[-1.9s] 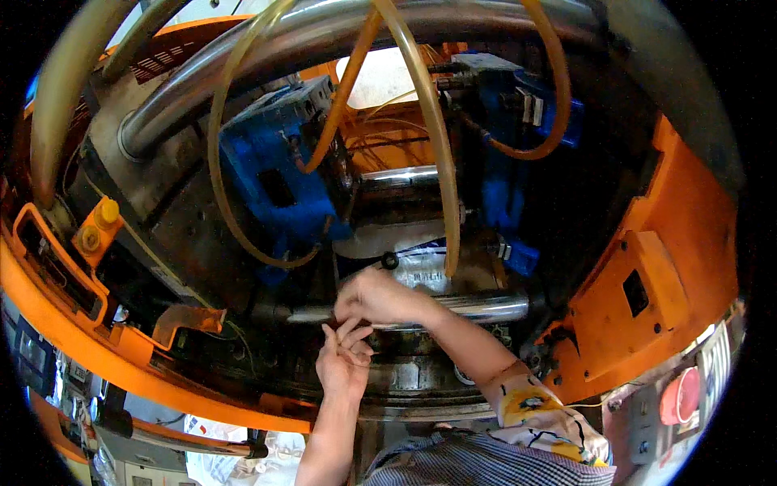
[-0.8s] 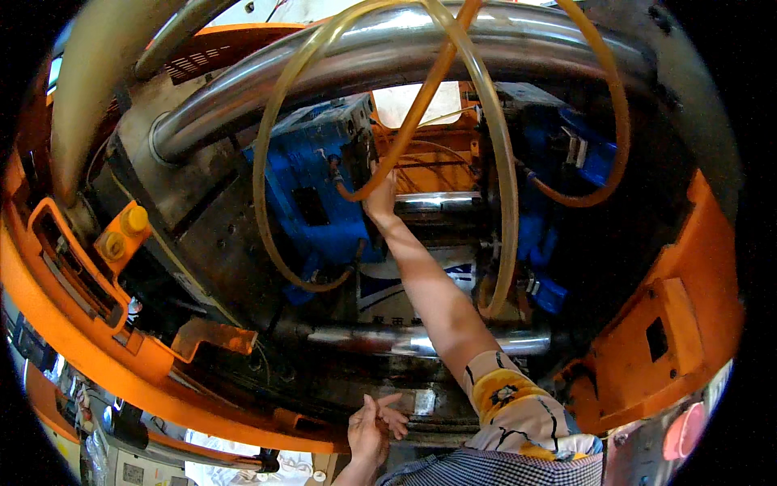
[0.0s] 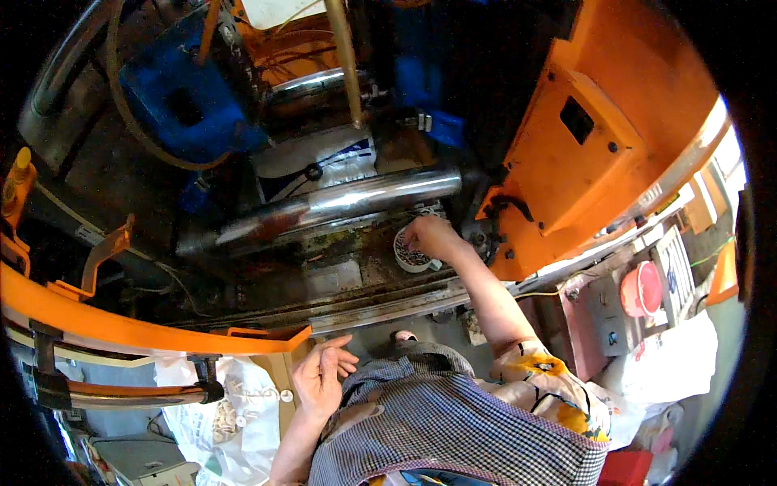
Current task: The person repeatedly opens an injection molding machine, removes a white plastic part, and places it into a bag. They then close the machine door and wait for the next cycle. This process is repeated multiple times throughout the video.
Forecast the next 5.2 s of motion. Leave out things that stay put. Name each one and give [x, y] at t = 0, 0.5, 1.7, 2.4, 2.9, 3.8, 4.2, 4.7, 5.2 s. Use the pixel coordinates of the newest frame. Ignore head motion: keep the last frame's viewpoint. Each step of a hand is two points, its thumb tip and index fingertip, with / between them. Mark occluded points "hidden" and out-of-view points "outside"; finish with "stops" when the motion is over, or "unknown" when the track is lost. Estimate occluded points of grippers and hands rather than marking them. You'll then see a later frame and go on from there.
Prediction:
orange sliding machine door: [109, 334] [109, 334] [109, 334] [109, 334] [109, 334] [33, 312] [32, 282] [206, 159] [637, 261]
left hand: [329, 349]/[346, 341] [342, 342]/[356, 336] [287, 255]/[290, 250] [282, 313]/[290, 311] [262, 377]/[261, 367] [194, 385]/[190, 376] [201, 364]/[206, 365] [405, 346]/[398, 342] [560, 297]/[550, 313]
right hand: [408, 244]/[406, 239] [413, 251]/[411, 248] [313, 267]/[302, 251] [251, 65]/[249, 62] [234, 39]/[240, 29] [236, 56]/[252, 19] [289, 262]/[273, 239] [427, 356]/[438, 348] [479, 351]/[484, 346]

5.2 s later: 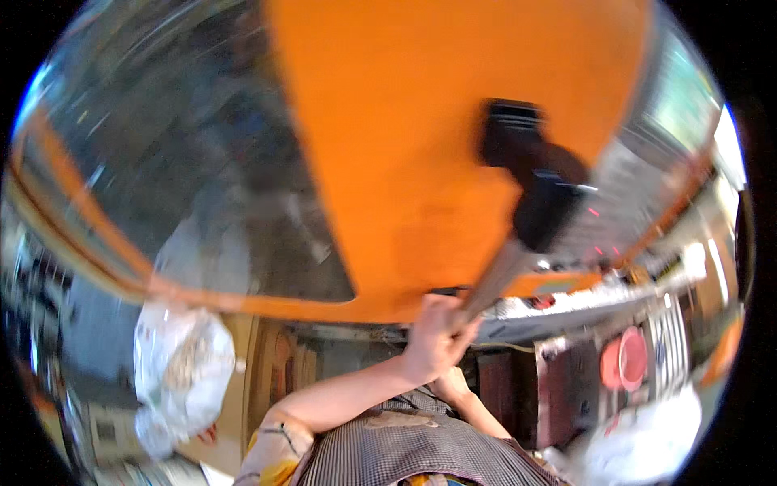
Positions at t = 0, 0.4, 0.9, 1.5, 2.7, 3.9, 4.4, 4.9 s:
orange sliding machine door: [328, 170] [197, 287] [79, 392] stops
white plastic runner with discs: [224, 361] [224, 361] [229, 355] [182, 425] outside outside outside outside
left hand: [476, 315]/[461, 327] [497, 313]/[485, 296] [256, 414]/[254, 411] [189, 445]/[195, 441] outside outside outside outside
right hand: [423, 376]/[430, 373] [386, 379]/[379, 372] [224, 349]/[220, 337] [182, 411]/[181, 414] outside outside outside outside

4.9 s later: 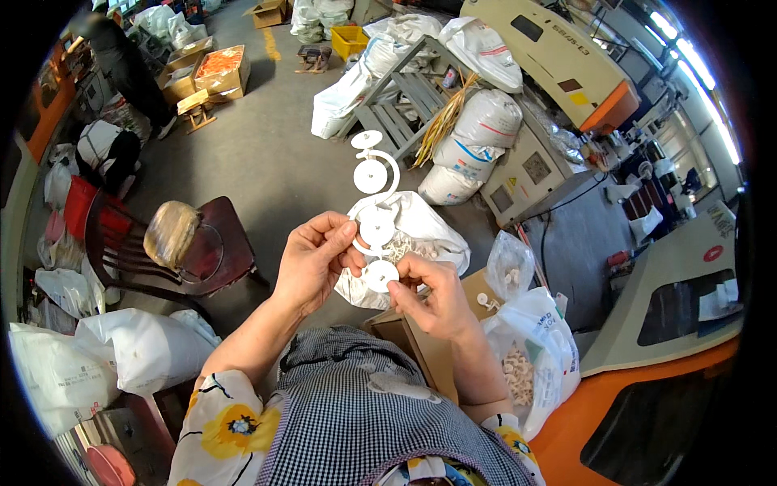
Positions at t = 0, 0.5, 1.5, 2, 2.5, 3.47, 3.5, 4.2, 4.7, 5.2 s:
white plastic runner with discs: [374, 207] [367, 206] [424, 246] [460, 371] [470, 392] [509, 350] [511, 349] [519, 317] [513, 313] [499, 371]
left hand: [348, 224]/[358, 232] [343, 227]/[351, 234] [396, 259]/[401, 260] [447, 354]/[448, 357] [467, 377]/[462, 380] [499, 341]/[488, 369] [501, 342]/[490, 369] [502, 311]/[507, 335] [501, 319]/[505, 339] [492, 368]/[485, 377]
right hand: [393, 284]/[399, 290] [387, 280]/[395, 288] [418, 278]/[430, 252] [493, 386]/[499, 376] [493, 413]/[501, 401] [543, 364]/[550, 356] [545, 362]/[552, 355] [543, 330]/[557, 322] [530, 326]/[552, 312] [528, 367]/[555, 358]

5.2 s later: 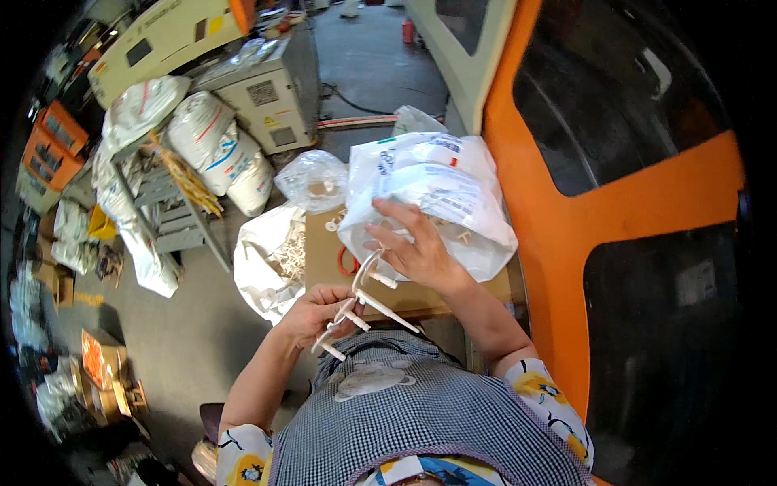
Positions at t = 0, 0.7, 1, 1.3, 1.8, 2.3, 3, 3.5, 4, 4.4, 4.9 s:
orange sliding machine door: [625, 225] [625, 225] [625, 225] [625, 225] [625, 225] [625, 225] [703, 401] hidden hidden [707, 140] [696, 195]
white plastic runner with discs: [353, 301] [358, 257] [361, 258] [381, 267] [366, 292] [343, 276] hidden hidden hidden hidden hidden
white plastic runner with discs: hidden hidden hidden hidden hidden hidden hidden hidden [716, 270] [708, 270] [707, 304]
left hand: [350, 303]/[358, 313] [348, 260]/[356, 265] [356, 273]/[363, 274] [367, 282]/[373, 285] [337, 308]/[340, 295] [329, 299]/[332, 288] [419, 306]/[421, 301] [568, 461]/[599, 450] [592, 349]/[592, 325] [596, 300]/[587, 294] [591, 296]/[588, 291]
right hand: [375, 255]/[370, 225] [399, 246]/[407, 218] [391, 255]/[396, 227] [394, 259]/[402, 244] [389, 287]/[399, 296] [427, 224]/[428, 213] outside [570, 473]/[602, 485] [687, 290]/[688, 289] [711, 283]/[708, 278] [713, 321]/[709, 322]

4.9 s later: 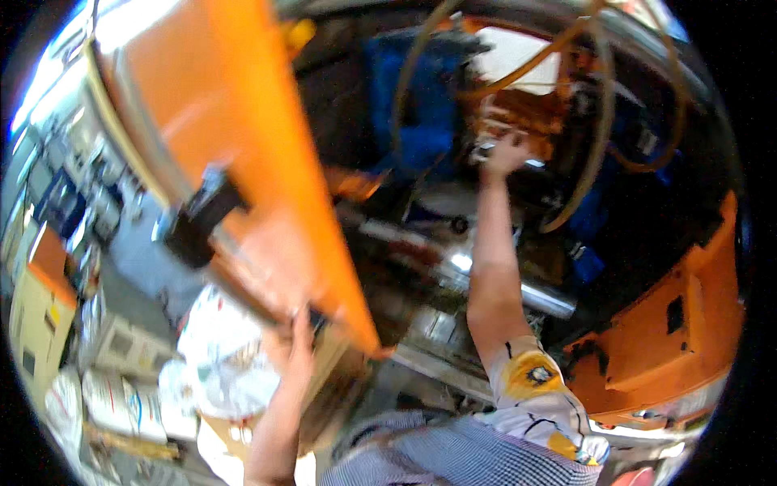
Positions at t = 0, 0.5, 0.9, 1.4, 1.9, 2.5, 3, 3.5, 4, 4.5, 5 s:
orange sliding machine door: [225, 182] [253, 182] stops
white plastic runner with discs: [488, 131] [297, 413] [288, 400] [277, 384] [277, 384] [277, 384] [277, 384] [277, 384] hidden hidden hidden
small metal insert pin: hidden hidden hidden hidden hidden hidden hidden [470, 176] [460, 132] stops
left hand: [302, 318]/[298, 317] [169, 394]/[184, 384] [203, 412]/[217, 415] [383, 409]/[384, 412] [470, 347]/[465, 355] [480, 313]/[492, 321] [471, 299]/[485, 306] [450, 281]/[459, 279] [445, 276]/[453, 275] [446, 275]/[455, 275] [440, 270]/[446, 272]
right hand: [517, 127]/[518, 132] [333, 406]/[330, 402] [265, 397]/[262, 384] [503, 347]/[505, 336] [503, 344]/[501, 337] [495, 333]/[495, 326] [487, 317]/[484, 312] [476, 177]/[476, 172] [462, 134]/[473, 127] [464, 134]/[474, 128] [461, 152]/[471, 133]

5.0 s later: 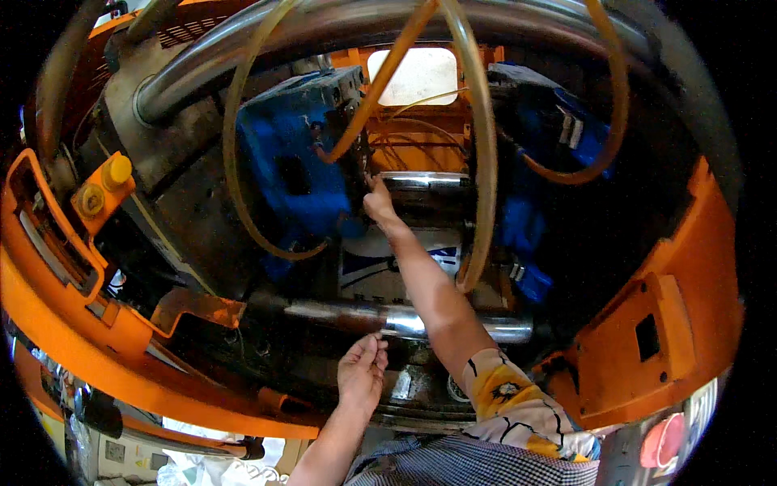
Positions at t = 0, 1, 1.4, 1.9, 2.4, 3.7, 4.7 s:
left hand: [371, 339]/[378, 339] [352, 339]/[374, 333] [353, 338]/[373, 335] [356, 344]/[367, 335] [352, 340]/[365, 331] [362, 342]/[379, 334] [356, 343]/[373, 336]
right hand: [368, 200]/[376, 175] [374, 161]/[377, 162] [365, 159]/[365, 158] [367, 167]/[367, 155] [367, 358]/[366, 345] [373, 166]/[373, 161] [361, 135]/[373, 125]

